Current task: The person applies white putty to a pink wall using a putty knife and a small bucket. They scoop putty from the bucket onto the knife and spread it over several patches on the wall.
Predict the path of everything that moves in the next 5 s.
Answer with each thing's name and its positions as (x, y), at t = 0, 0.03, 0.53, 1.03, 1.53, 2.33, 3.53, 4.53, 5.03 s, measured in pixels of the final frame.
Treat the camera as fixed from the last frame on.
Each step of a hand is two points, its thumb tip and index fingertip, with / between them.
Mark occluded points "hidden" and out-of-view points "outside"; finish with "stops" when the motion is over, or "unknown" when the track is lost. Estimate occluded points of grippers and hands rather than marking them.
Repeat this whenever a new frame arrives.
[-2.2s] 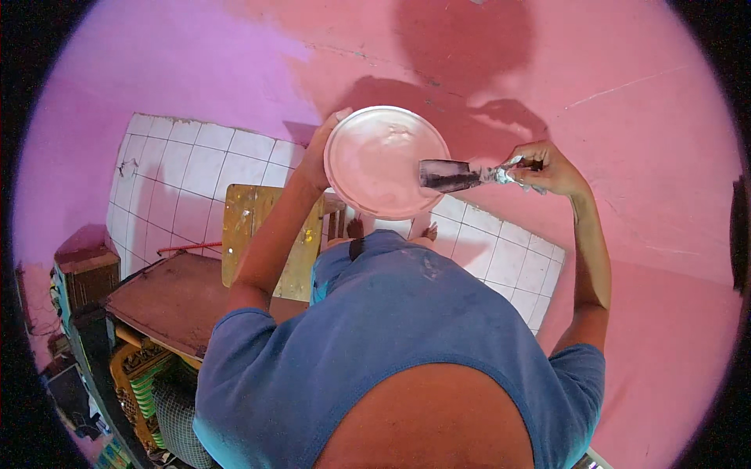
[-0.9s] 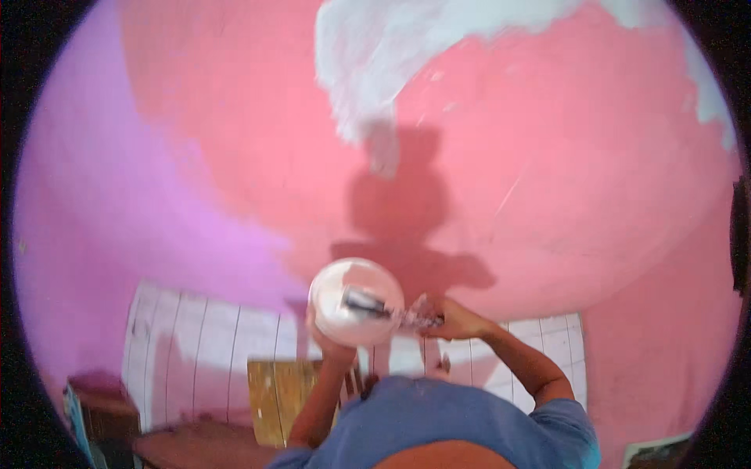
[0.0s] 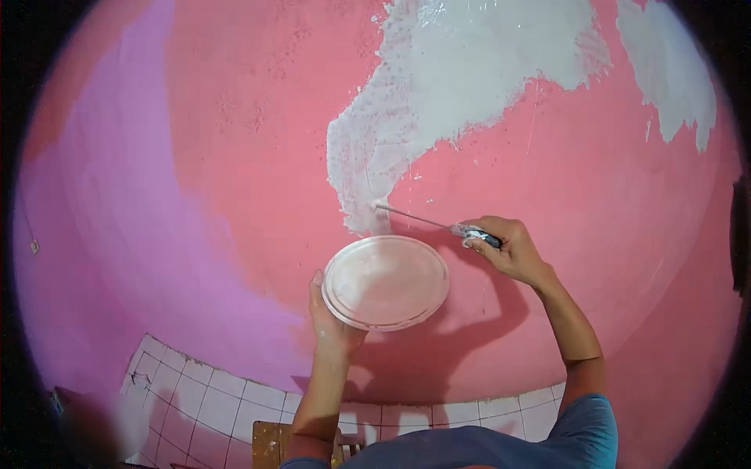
round white plastic lid with putty: (385, 283) (385, 279) (404, 218) (407, 233) (420, 247) (429, 255) (393, 291) (374, 300) (379, 307)
metal putty knife: (444, 226) (444, 221) (459, 138) (456, 100) (461, 101) (479, 102) (442, 99) (447, 199) (434, 138)
left hand: (318, 273)/(355, 257) (316, 268)/(354, 252) (329, 205)/(371, 188) (338, 225)/(375, 206) (350, 236)/(384, 221) (366, 244)/(400, 229) (334, 276)/(369, 262) (317, 291)/(351, 277) (323, 295)/(356, 283)
right hand: (469, 242)/(463, 230) (471, 238)/(465, 225) (494, 151)/(488, 146) (481, 119)/(478, 100) (489, 115)/(488, 100) (508, 117)/(506, 99) (452, 138)/(453, 112) (453, 223)/(456, 201) (444, 173)/(444, 148)

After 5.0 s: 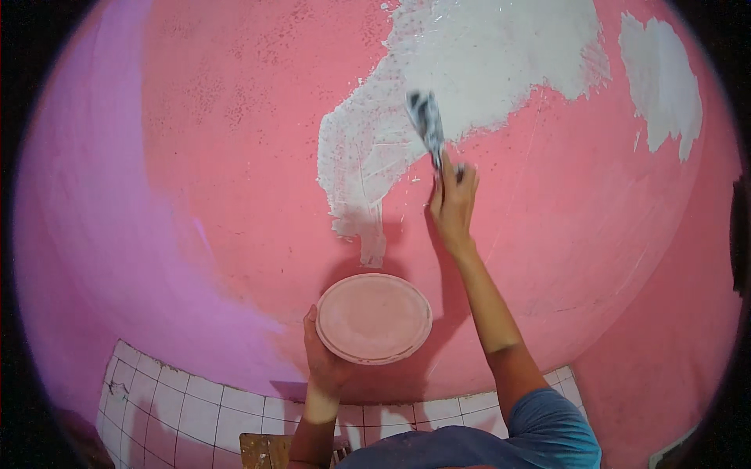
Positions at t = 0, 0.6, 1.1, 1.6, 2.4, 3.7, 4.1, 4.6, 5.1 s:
round white plastic lid with putty: (374, 319) (377, 317) (375, 319) (366, 317) (376, 315) (385, 316) (387, 324) stops
metal putty knife: (434, 141) (438, 131) (448, 118) (453, 192) (464, 92) (496, 113) (490, 134) (497, 89) (499, 78)
left hand: (313, 308)/(348, 294) (315, 306)/(348, 291) (310, 307)/(346, 293) (309, 309)/(341, 295) (318, 305)/(350, 292) (324, 309)/(355, 295) (328, 316)/(359, 301) (333, 310)/(364, 297) (329, 309)/(365, 296)
right hand: (443, 178)/(445, 152) (444, 173)/(446, 146) (451, 163)/(456, 136) (456, 220)/(461, 198) (474, 136)/(478, 109) (501, 155)/(506, 130) (499, 166)/(501, 143) (507, 128)/(511, 103) (506, 121)/(509, 94)

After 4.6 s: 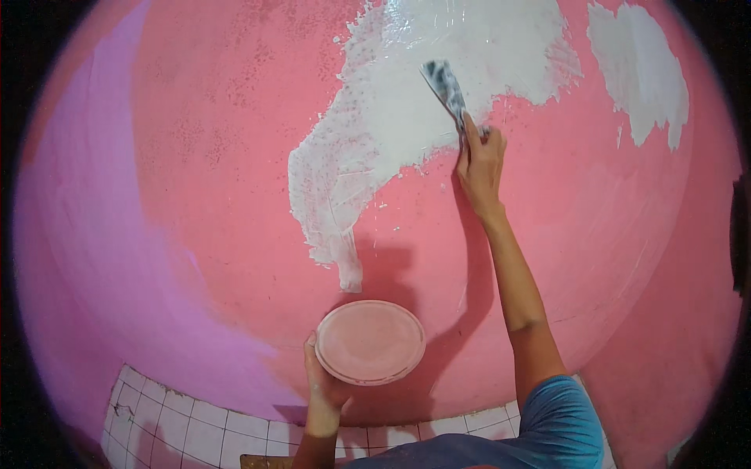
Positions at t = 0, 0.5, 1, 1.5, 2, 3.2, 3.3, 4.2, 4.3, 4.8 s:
round white plastic lid with putty: (371, 342) (370, 343) (371, 346) (366, 347) (376, 349) (375, 349) (369, 350) (346, 347) (345, 347) (345, 358)
metal putty knife: (455, 106) (456, 95) (451, 75) (463, 134) (459, 193) (456, 95) (457, 143) (437, 235) (426, 202) (438, 232)
left hand: (311, 334)/(343, 321) (308, 333)/(344, 320) (310, 340)/(342, 323) (307, 340)/(342, 326) (316, 337)/(352, 324) (315, 340)/(348, 326) (310, 343)/(343, 328) (298, 339)/(329, 325) (296, 339)/(326, 325) (308, 365)/(316, 340)
right hand: (470, 144)/(471, 118) (468, 137)/(467, 110) (464, 118)/(461, 91) (471, 175)/(470, 147) (471, 222)/(469, 194) (467, 135)/(467, 108) (467, 177)/(468, 151) (442, 259)/(444, 238) (432, 235)/(433, 213) (451, 256)/(448, 232)

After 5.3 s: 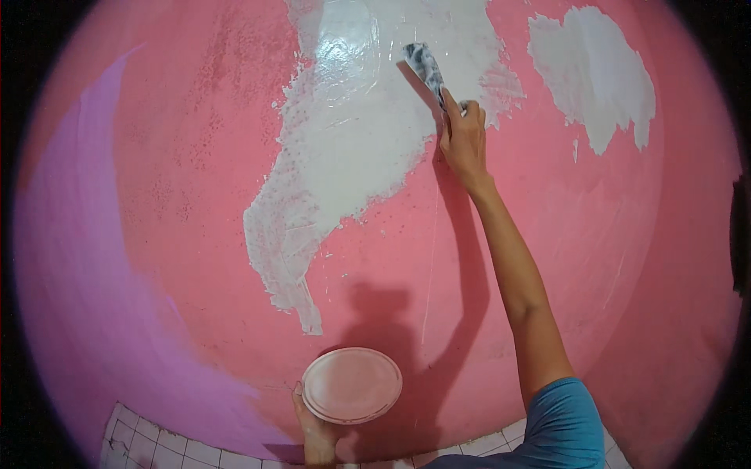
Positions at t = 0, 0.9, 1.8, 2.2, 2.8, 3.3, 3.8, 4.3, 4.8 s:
round white plastic lid with putty: (352, 385) (360, 381) (366, 382) (368, 382) (374, 380) (380, 379) (380, 382) (388, 384) (388, 383)
metal putty knife: (435, 87) (462, 17) (468, 80) (465, 84) (470, 101) (476, 124) (476, 197) (456, 180) (481, 82)
right hand: (449, 119)/(446, 90) (467, 50)/(469, 29) (475, 115)/(477, 88) (472, 108)/(473, 87) (475, 134)/(477, 110) (478, 159)/(482, 134) (479, 223)/(481, 199) (464, 208)/(461, 184) (481, 109)/(484, 87)

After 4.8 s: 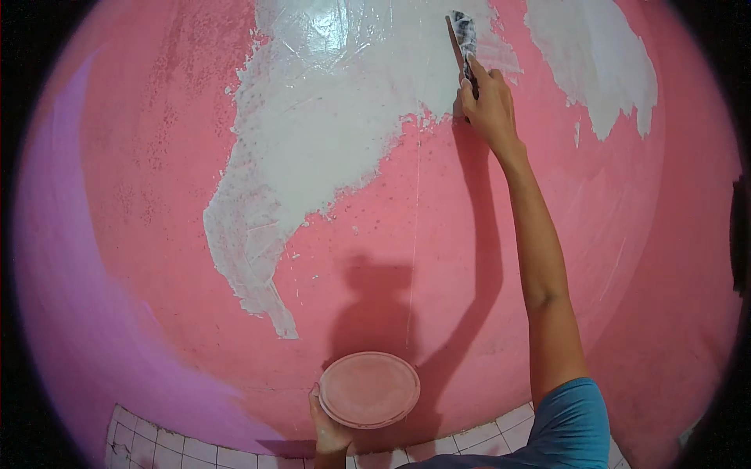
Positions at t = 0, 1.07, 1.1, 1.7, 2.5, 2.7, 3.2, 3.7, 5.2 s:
round white plastic lid with putty: (370, 389) (361, 393) (361, 392) (360, 394) (359, 393) (356, 394) (354, 395) (347, 398) (333, 401)
metal putty knife: (468, 54) (416, 198) (416, 195) (412, 136) (397, 137) (385, 212) (385, 106) (401, 96) (397, 79)
left hand: (312, 387)/(340, 371) (304, 390)/(336, 373) (303, 390)/(334, 374) (302, 393)/(333, 377) (303, 390)/(334, 374) (308, 389)/(331, 374) (304, 390)/(333, 376) (293, 388)/(330, 378) (281, 390)/(317, 379)
right hand: (469, 85)/(473, 60) (424, 225)/(424, 195) (423, 222)/(425, 191) (414, 173)/(417, 145) (402, 175)/(402, 143) (398, 240)/(395, 206) (388, 138)/(391, 104) (394, 131)/(404, 96) (392, 103)/(401, 72)

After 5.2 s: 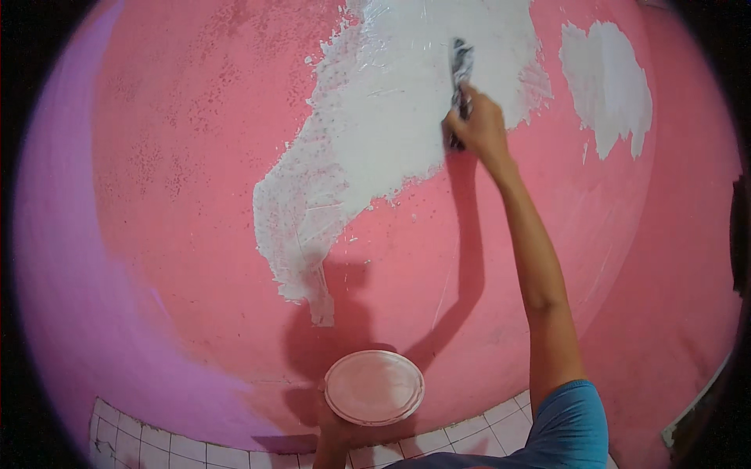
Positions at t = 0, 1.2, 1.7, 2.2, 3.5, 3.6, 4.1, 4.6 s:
round white plastic lid with putty: (374, 387) (368, 389) (376, 392) (362, 393) (341, 394) (344, 392) (345, 392) (351, 396)
metal putty knife: (461, 89) (460, 86) (458, 82) (439, 296) (413, 365) (400, 371) (414, 371) (434, 372)
left hand: (321, 379)/(354, 366) (314, 379)/(348, 368) (322, 380)/(363, 370) (312, 387)/(343, 373) (310, 411)/(315, 391) (311, 410)/(316, 390) (312, 407)/(318, 389) (316, 409)/(324, 391)
right hand: (455, 109)/(464, 84) (459, 105)/(469, 81) (457, 110)/(462, 83) (445, 320)/(445, 294) (438, 361)/(427, 358) (427, 368)/(419, 365) (436, 370)/(435, 372) (451, 366)/(450, 370)

